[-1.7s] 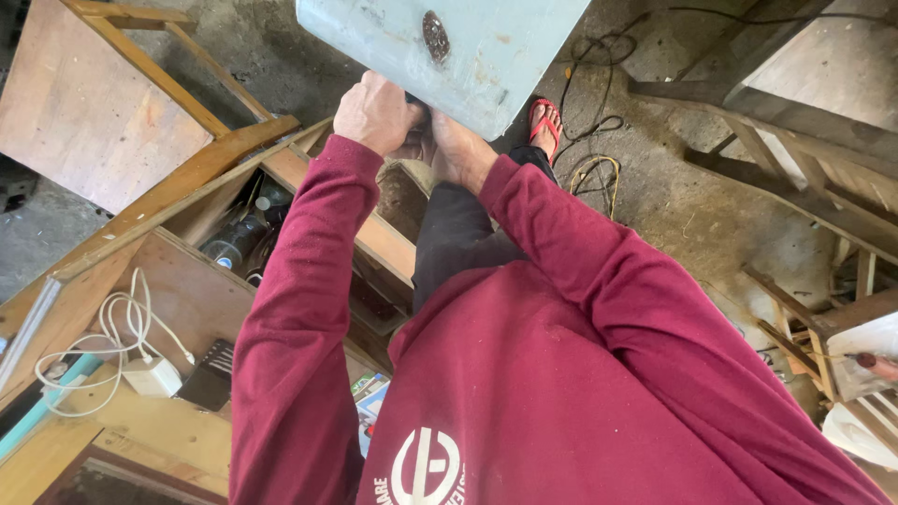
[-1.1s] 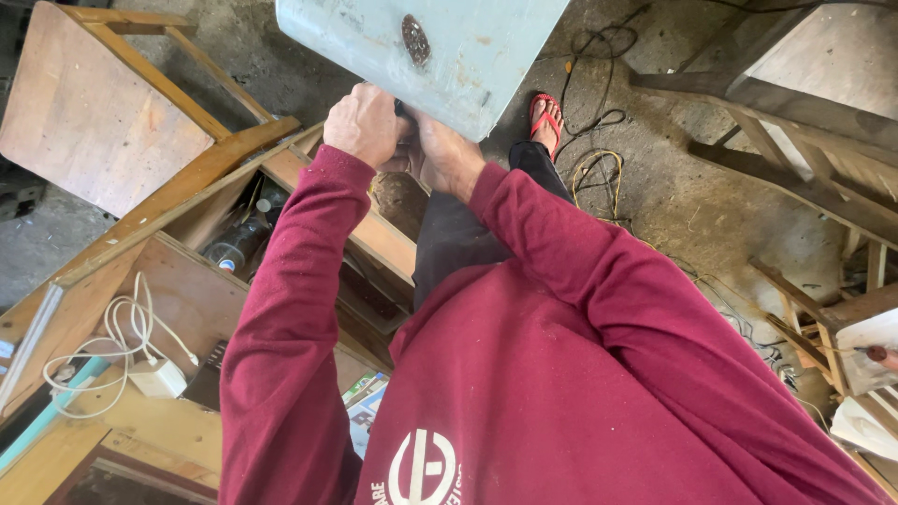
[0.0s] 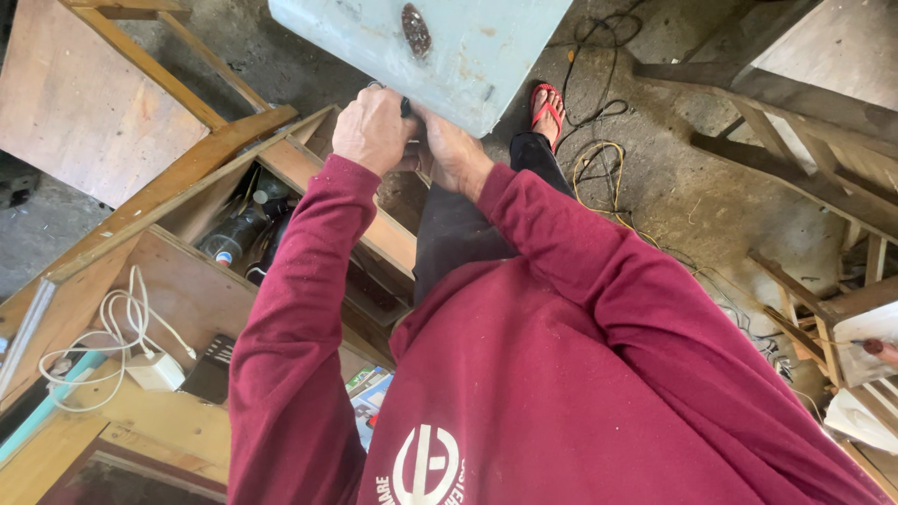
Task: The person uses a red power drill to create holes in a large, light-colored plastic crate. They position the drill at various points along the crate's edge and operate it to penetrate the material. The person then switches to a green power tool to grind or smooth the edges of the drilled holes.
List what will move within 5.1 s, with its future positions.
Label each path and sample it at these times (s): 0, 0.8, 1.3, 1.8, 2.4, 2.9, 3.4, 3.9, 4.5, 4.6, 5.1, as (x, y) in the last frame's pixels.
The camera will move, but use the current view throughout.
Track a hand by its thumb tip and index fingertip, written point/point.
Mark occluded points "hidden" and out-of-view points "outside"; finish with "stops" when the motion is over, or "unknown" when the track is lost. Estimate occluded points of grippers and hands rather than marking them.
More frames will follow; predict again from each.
soldering iron with green collar and black cord: (407, 108) (541, 174) (641, 119) (607, 60) (596, 18) hidden hidden hidden hidden hidden hidden
left hand: (411, 121)/(400, 105) (552, 222)/(525, 200) (479, 142)/(433, 133) (497, 168)/(493, 141) (529, 131)/(494, 129) (538, 136)/(506, 137) (541, 140)/(510, 141) (544, 136)/(515, 136) stops
right hand: (415, 97)/(399, 97) (525, 197)/(521, 197) (635, 140)/(638, 140) (616, 81)/(620, 43) (609, 18)/(604, 12) outside outside (576, 8)/outside outside outside outside

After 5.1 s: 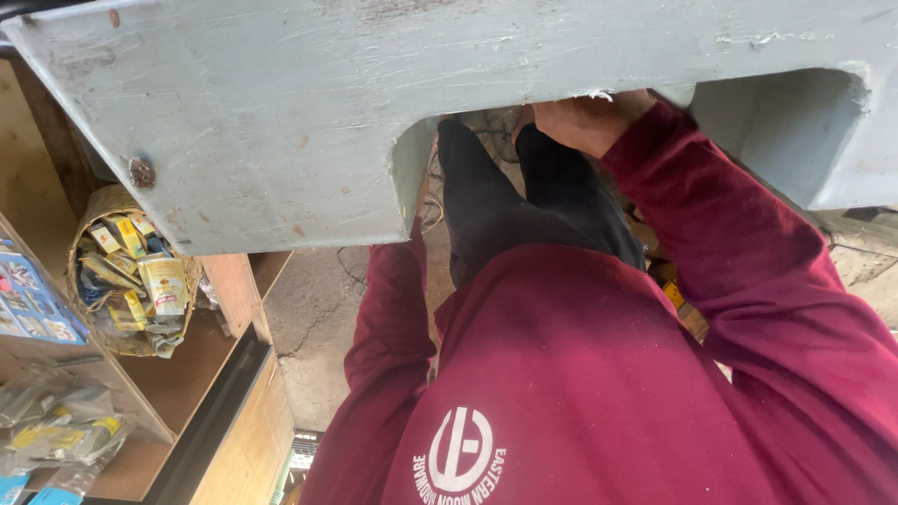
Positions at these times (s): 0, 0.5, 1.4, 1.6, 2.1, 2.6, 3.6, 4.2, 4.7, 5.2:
left hand: (422, 142)/(403, 120) (421, 143)/(403, 121) (423, 149)/(408, 129) (423, 149)/(409, 130) (423, 148)/(410, 129) (424, 145)/(411, 127) (439, 137)/(440, 116) (439, 136)/(442, 100) (440, 140)/(440, 107) (439, 136)/(438, 109)
right hand: (567, 70)/(583, 54) (552, 96)/(539, 65) (539, 90)/(551, 60) (546, 83)/(551, 53) (540, 75)/(550, 54) (529, 72)/(544, 67) (544, 106)/(560, 104) (554, 113)/(570, 112) (548, 117)/(570, 117) (543, 110)/(568, 113)

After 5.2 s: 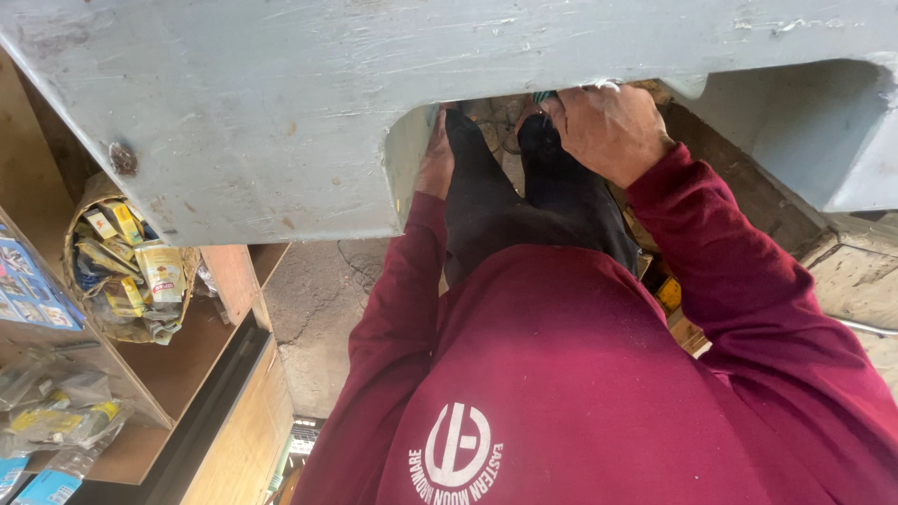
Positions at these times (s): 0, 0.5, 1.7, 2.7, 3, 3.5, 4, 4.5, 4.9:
soldering iron with green collar and black cord: (542, 97) hidden (545, 97) (548, 108) (554, 103) (552, 96) (525, 149) (547, 120) (538, 107)
left hand: (440, 127)/(439, 100) (440, 126)/(441, 99) (439, 127)/(439, 95) (442, 129)/(443, 96) (440, 125)/(437, 96) (444, 123)/(440, 99) (455, 129)/(442, 99) (441, 132)/(419, 108) (393, 142)/(409, 119)
right hand: (546, 102)/(573, 105) (534, 91)/(550, 76) (554, 98)/(566, 86) (553, 117)/(565, 107) (562, 106)/(570, 100) (557, 105)/(562, 94) (543, 150)/(529, 177) (556, 125)/(561, 114) (548, 114)/(556, 100)

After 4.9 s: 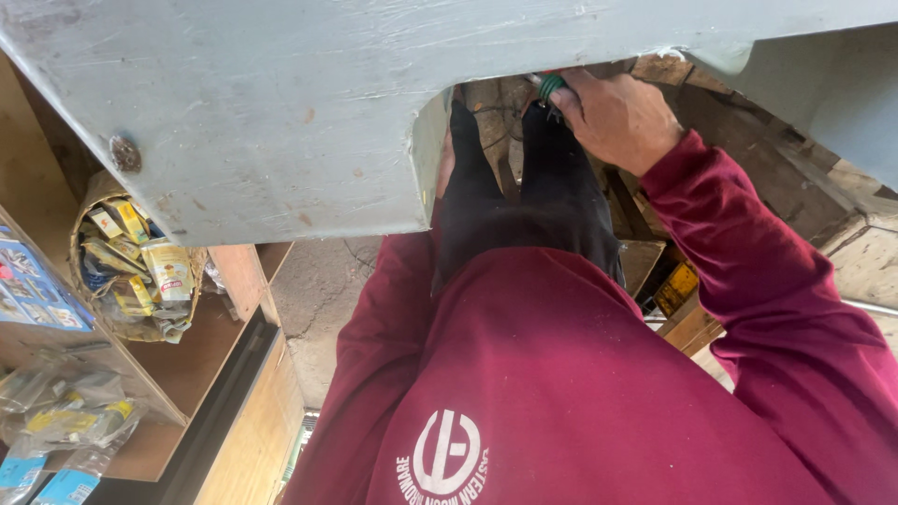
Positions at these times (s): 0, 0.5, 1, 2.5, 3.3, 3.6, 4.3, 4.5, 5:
soldering iron with green collar and black cord: (550, 88) (566, 108) (582, 127) outside outside outside outside outside outside
left hand: (397, 130)/(413, 107) (446, 120)/(422, 100) (440, 115)/(426, 98) outside outside (729, 19)/outside (745, 169)/(748, 154) (725, 222)/(752, 200) (735, 226)/(759, 201)
right hand: (561, 95)/(569, 81) (550, 52)/(563, 32) (567, 130)/(575, 135) (835, 322)/(821, 328) (731, 309)/(735, 303) (748, 325)/(746, 308) (756, 252)/(786, 268) (752, 244)/(787, 257) (801, 227)/(812, 229)

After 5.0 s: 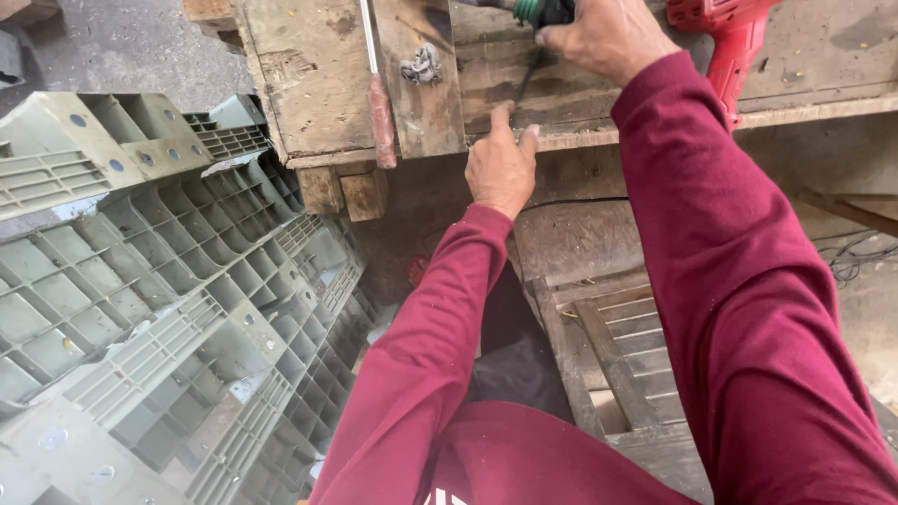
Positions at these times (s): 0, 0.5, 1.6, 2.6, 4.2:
soldering iron with green collar and black cord: (529, 8) hidden (437, 56) hidden hidden
red heat gun: (735, 17) (735, 17) (660, 33) (262, 254) (285, 288)
left hand: (534, 133)/(512, 113) (556, 165)/(545, 158) (419, 29)/outside (351, 250)/(350, 224) (336, 284)/(340, 269)
right hand: (551, 36)/(565, 5) (571, 47)/outside (626, 102)/(704, 56) (337, 280)/(336, 237) (348, 305)/(338, 263)

